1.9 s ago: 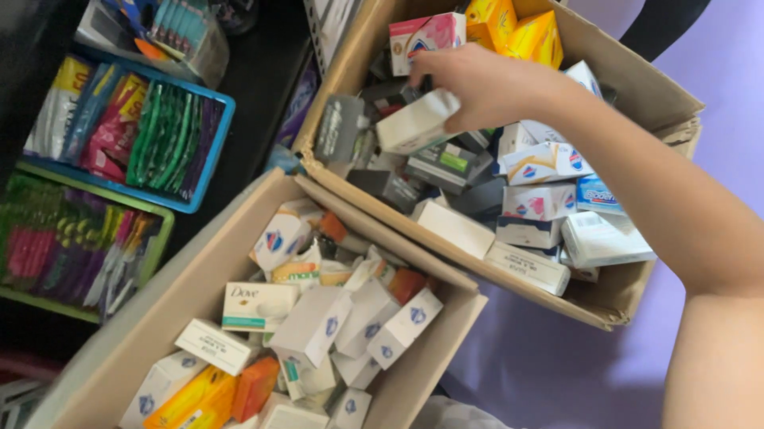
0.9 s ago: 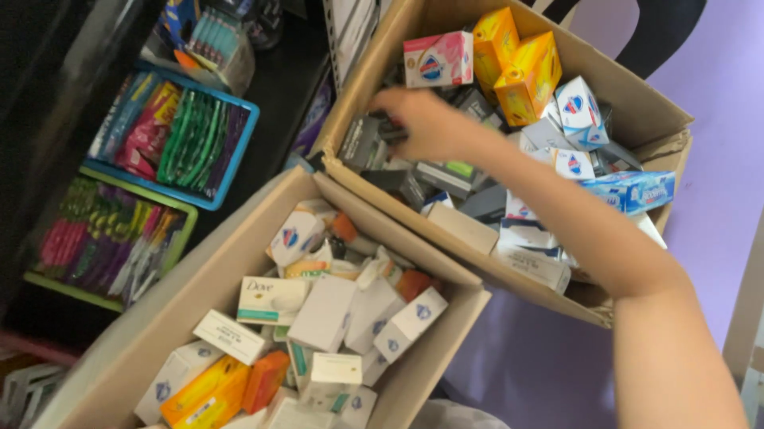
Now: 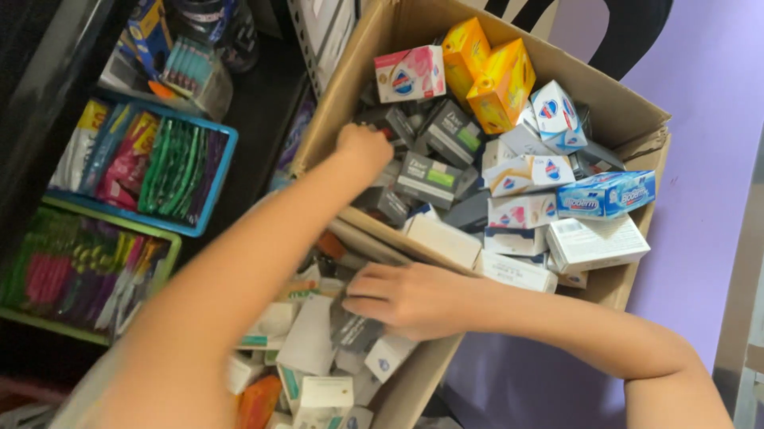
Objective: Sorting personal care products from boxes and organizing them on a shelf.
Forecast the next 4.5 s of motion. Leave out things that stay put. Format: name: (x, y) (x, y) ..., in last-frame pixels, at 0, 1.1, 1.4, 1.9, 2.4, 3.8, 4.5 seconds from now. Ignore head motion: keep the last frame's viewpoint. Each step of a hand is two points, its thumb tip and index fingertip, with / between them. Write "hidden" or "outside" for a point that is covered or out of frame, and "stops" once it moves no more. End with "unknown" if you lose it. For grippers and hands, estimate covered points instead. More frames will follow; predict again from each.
dark gray Dove Men soap box: (358, 330) (353, 287) stops
white Dove soap box with teal stripe: hidden (382, 144) (364, 134) (334, 121) (298, 315) (317, 276) (317, 276)
dark Dove Men box with red label: hidden hidden hidden (412, 136) (371, 345) (373, 332) (373, 332)
pink Safeguard soap box: (409, 74) (409, 74) (409, 74) (394, 97) (345, 159) hidden hidden
yellow soap box and dark soap boxes bunch: (501, 86) (501, 86) (501, 86) (501, 86) (501, 86) (461, 70) (451, 193)
left hand: (374, 157)/(374, 155) (370, 146)/(374, 125) (341, 136)/(357, 101) (290, 130)/(307, 79) (307, 305)/(327, 292) (393, 130)/(402, 82) (389, 157)/(388, 141)
right hand: (390, 323)/(351, 304) (406, 160)/(377, 129) (375, 156)/(362, 129) (411, 160)/(392, 120) (381, 353)/(360, 302) (436, 105)/(415, 61) (466, 228)/(438, 197)

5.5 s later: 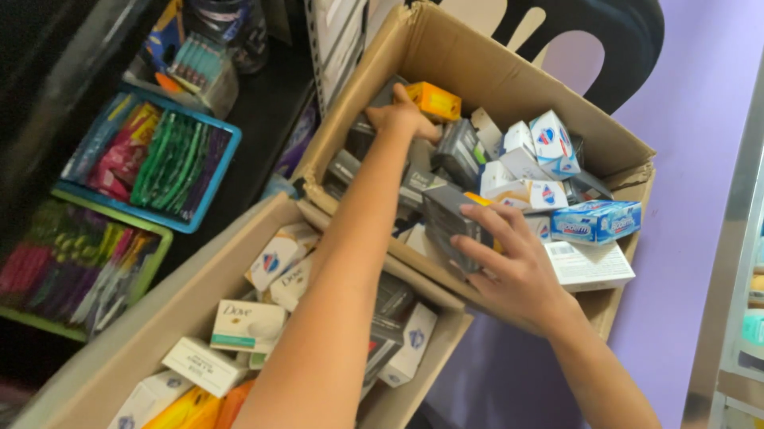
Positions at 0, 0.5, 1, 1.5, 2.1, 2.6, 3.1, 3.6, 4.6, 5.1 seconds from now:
yellow soap box and dark soap boxes bunch: (463, 226) (459, 226) (439, 222) (428, 206) stops
yellow soap box: (433, 101) (439, 107) (412, 115) stops
pair of white and teal Dove boxes: hidden (417, 141) (346, 174) (274, 380) (236, 372) outside (189, 329) stops
dark Dove Men box with green label: hidden hidden hidden hidden hidden (432, 152) (476, 122) (516, 100) (551, 71) (508, 103)
white Dove soap box with navy stripe: hidden hidden hidden hidden hidden hidden hidden (462, 144) (456, 102) (339, 110)
white Dove soap box with navy stripe: hidden hidden hidden hidden hidden hidden hidden hidden (433, 131) (329, 156)
left hand: (434, 141)/(391, 82) (434, 133)/(407, 67) (311, 213)/(321, 150) (242, 426)/(270, 364) outside/(190, 361) outside (395, 165)/(395, 146) (449, 128)/(466, 108) (427, 135)/(461, 72) (310, 174)/(310, 95)
right hand: (469, 267)/(458, 242) (459, 262)/(451, 231) (456, 262)/(441, 230) (423, 170)/(413, 166) (420, 151)/(398, 125) (444, 154)/(432, 123) (473, 103)/(491, 77) (523, 80)/(535, 65) (580, 59)/(587, 39) (522, 95)/(531, 64)

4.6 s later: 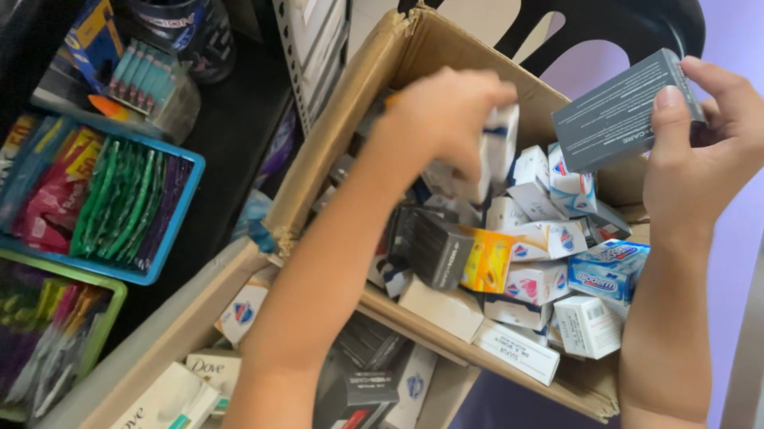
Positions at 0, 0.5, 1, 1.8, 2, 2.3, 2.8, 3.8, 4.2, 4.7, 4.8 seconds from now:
dark Dove Men box with green label: (625, 113) (589, 178) outside hidden hidden hidden hidden hidden hidden hidden outside
white Dove soap box with navy stripe: (499, 143) (376, 213) outside outside outside outside outside outside outside outside outside
white Dove soap box with navy stripe: (468, 176) (362, 274) outside outside outside outside outside outside outside outside outside
left hand: (462, 181)/(506, 106) (335, 298)/(336, 192) outside/(205, 421) outside outside outside outside outside outside outside outside
right hand: (669, 104)/(680, 78) (609, 166)/(627, 128) outside outside outside outside outside outside outside outside outside

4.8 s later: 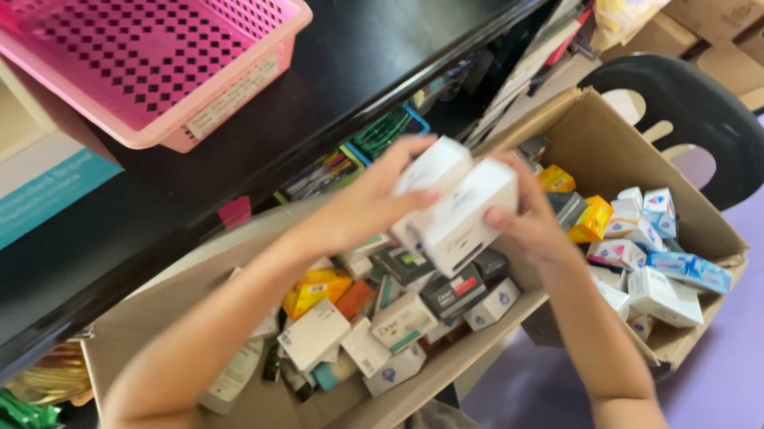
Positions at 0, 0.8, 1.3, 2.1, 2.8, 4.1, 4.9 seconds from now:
white Dove soap box with navy stripe: (470, 217) outside outside outside outside outside outside
white Dove soap box with navy stripe: (430, 181) outside outside outside outside outside outside
left hand: (439, 193)/(443, 144) outside outside outside outside outside outside
right hand: (491, 213)/(484, 161) outside outside outside outside outside outside

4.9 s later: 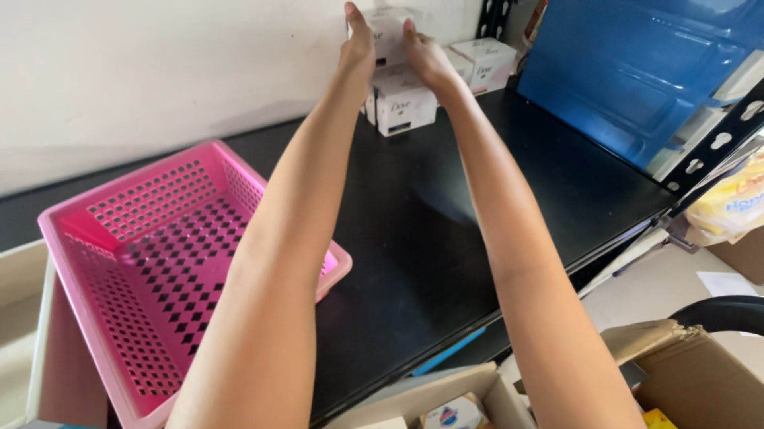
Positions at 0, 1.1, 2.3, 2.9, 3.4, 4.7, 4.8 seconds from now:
left hand: (348, 7)/(366, 42) (356, 16)/(368, 50) (402, 20)/(398, 28) (502, 409)/(525, 392) (475, 426)/(480, 408) outside outside
right hand: (409, 22)/(407, 33) (407, 30)/(411, 34) (444, 66)/(446, 60) (427, 119)/(424, 70) unknown

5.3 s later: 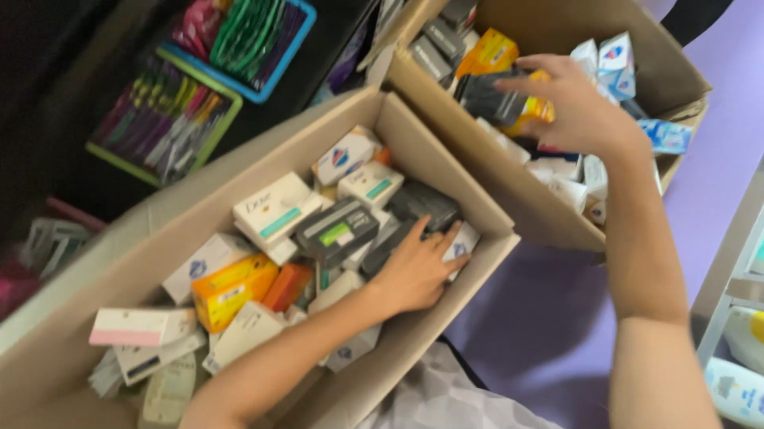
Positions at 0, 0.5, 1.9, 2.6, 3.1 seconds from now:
yellow soap box and dark soap boxes bunch: (507, 101) (533, 68) (527, 4) stops
plain white soap box: (503, 142) (503, 142) (508, 141) (480, 126) hidden
left hand: (440, 283)/(466, 255) (436, 272)/(463, 253) (501, 141)/(491, 124) (500, 56)/(496, 62) (482, 155)/(484, 155)
right hand: (523, 123)/(507, 89) (538, 61)/(551, 24) (530, 73)/(526, 53) (577, 20)/(589, 16) (574, 25)/(584, 24)

